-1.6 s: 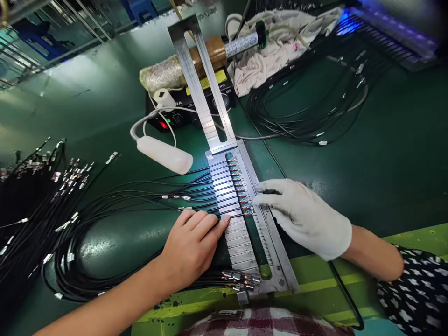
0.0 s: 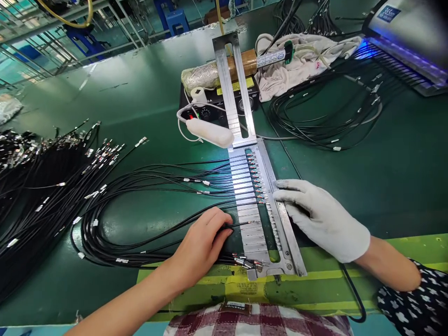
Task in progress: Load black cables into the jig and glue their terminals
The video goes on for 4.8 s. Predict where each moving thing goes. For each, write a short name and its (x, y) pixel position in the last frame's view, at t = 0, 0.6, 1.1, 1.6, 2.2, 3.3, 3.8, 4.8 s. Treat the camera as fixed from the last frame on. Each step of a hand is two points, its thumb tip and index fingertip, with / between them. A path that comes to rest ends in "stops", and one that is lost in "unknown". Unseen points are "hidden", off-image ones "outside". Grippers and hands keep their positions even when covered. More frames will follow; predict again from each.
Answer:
black cable with terminals: (225, 227) (236, 208) (238, 207) (215, 215) hidden hidden hidden hidden
black cable with terminals: hidden hidden hidden hidden (242, 250) (207, 232) (235, 221) (235, 216)
left hand: (228, 229)/(234, 229) (231, 212)/(248, 206) (233, 213)/(249, 209) (227, 245)/(235, 239) (243, 260)/(248, 251) (202, 237)/(212, 232) (234, 225)/(241, 222) (225, 224)/(246, 215)
right hand: (287, 202)/(271, 197) (288, 199)/(272, 195) (288, 197)/(273, 194) (287, 201)/(273, 198) (254, 252)/(258, 260) (274, 263)/(270, 267) (285, 196)/(278, 203) (287, 195)/(285, 205)

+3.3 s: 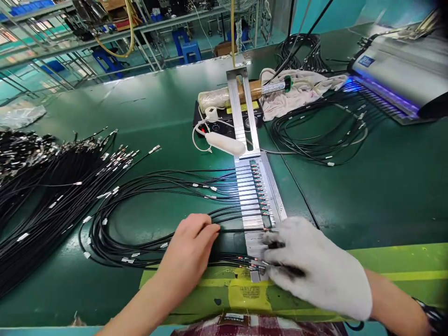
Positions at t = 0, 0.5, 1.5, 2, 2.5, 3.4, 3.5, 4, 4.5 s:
black cable with terminals: (216, 231) (241, 223) (241, 219) (244, 217) (239, 219) (242, 218) (244, 219) (243, 219) hidden
left hand: (212, 234)/(221, 231) (239, 227)/(247, 224) (231, 226)/(251, 219) (232, 230)/(253, 217) (230, 224)/(250, 218) (233, 226)/(253, 221) (233, 225)/(251, 221) (232, 225)/(254, 219) (259, 220)/(272, 216)
right hand: (277, 263)/(273, 267) (287, 202)/(281, 209) (288, 202)/(287, 210) (288, 202)/(287, 210) stops

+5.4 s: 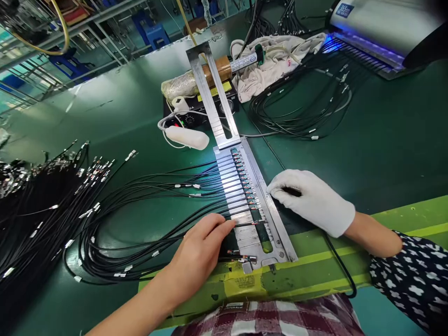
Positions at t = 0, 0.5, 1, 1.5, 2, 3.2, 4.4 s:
black cable with terminals: (230, 227) (233, 216) (231, 221) hidden hidden hidden hidden
black cable with terminals: hidden hidden hidden hidden (209, 259) (236, 227) (241, 228)
left hand: (218, 234)/(235, 225) (224, 221)/(244, 215) (223, 235)/(239, 221) (233, 213)/(243, 197) (205, 259)/(211, 263) (227, 230)/(236, 228) (244, 232)/(261, 221)
right hand: (275, 191)/(270, 197) (274, 190)/(271, 197) (274, 189)/(271, 196) (272, 191)/(270, 195) (274, 196)/(271, 199) (277, 195)/(270, 199) (288, 258)/(271, 226)

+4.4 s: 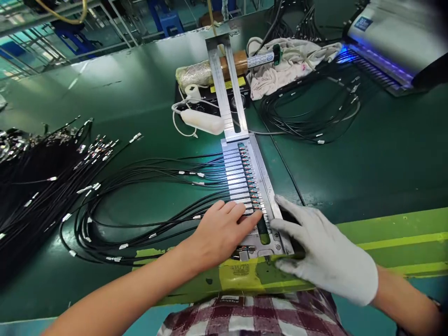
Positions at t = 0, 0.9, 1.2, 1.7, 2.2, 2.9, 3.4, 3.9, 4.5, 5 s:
black cable with terminals: hidden (215, 228) (230, 220) (233, 218) hidden hidden hidden hidden hidden hidden
black cable with terminals: hidden hidden hidden hidden (210, 251) (234, 229) (237, 223) (238, 222) (233, 224) hidden
left hand: (244, 222)/(261, 214) (211, 231)/(217, 230) (223, 223)/(237, 220) (224, 226)/(239, 221) (209, 252)/(216, 243) (226, 233)/(239, 228) (225, 224)/(244, 222) (223, 226)/(243, 222) (223, 232)/(241, 223) (203, 249)/(210, 251)
right hand: (283, 251)/(272, 219) (273, 202)/(267, 190) (272, 202)/(266, 190) (274, 194)/(267, 190) (275, 205)/(265, 199) (277, 204)/(268, 199) (277, 201)/(269, 197) (278, 199)/(271, 198) (278, 200)/(270, 198) (276, 204)/(268, 202)

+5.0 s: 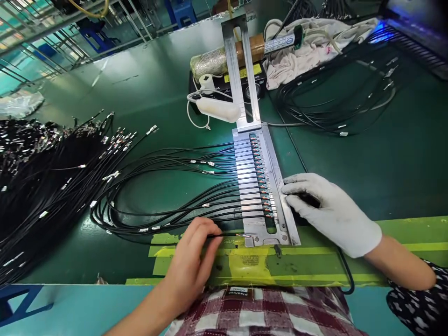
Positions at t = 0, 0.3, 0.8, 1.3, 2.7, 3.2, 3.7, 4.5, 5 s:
glue dispenser syringe: (279, 44) (279, 44) (279, 44) (279, 44) (279, 44) (270, 40) (306, 33) hidden hidden
black cable with terminals: (218, 235) (243, 219) (252, 220) (256, 218) hidden hidden hidden hidden hidden
left hand: (214, 236)/(221, 238) (235, 232)/(251, 223) (246, 230)/(260, 221) (250, 237)/(263, 223) (249, 233)/(259, 222) (197, 46)/(196, 45) (215, 61)/(215, 55) (81, 82)/(109, 97) (183, 175)/(195, 180)
right hand: (289, 196)/(281, 195) (289, 196)/(281, 193) (290, 194)/(280, 190) (291, 193)/(282, 191) (280, 154)/(276, 148) (266, 4)/(260, 15) outside unknown

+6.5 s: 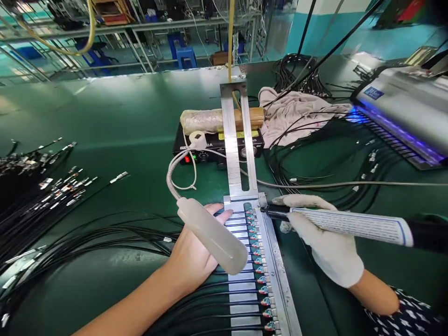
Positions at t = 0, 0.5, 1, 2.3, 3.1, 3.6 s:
glue dispenser syringe: (354, 225) (336, 223) (305, 228) (301, 221) (303, 221) (306, 225)
left hand: (224, 236)/(230, 213) (236, 245)/(248, 224) (224, 228)/(233, 214) stops
right hand: (285, 211)/(285, 204) (290, 215)/(288, 210) (276, 228)/(279, 221) (278, 227)/(279, 219) (277, 227)/(279, 217) (284, 231)/(284, 221)

